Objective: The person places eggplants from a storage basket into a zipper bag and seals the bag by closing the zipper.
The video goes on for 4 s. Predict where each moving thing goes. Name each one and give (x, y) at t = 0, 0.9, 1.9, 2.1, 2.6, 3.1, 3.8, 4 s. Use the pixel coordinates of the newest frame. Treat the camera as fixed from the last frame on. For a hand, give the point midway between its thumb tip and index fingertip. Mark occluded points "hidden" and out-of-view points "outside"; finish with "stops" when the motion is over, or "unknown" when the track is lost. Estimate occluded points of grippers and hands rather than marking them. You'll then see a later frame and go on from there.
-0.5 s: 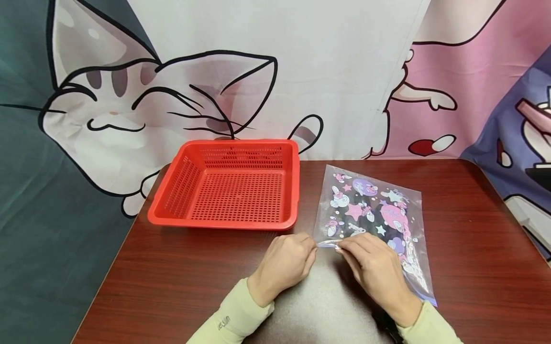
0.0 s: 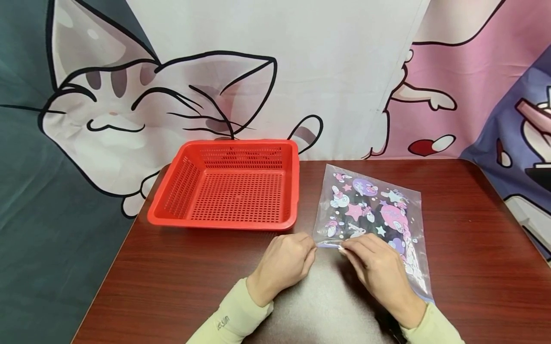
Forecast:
right hand: (342, 249) (349, 249) (359, 251) (362, 250) (368, 252) (378, 251) (385, 254) (389, 256)

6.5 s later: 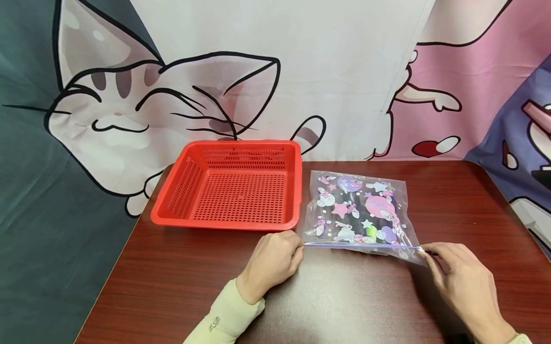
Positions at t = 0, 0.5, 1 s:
left hand: (298, 251) (299, 252) (305, 261)

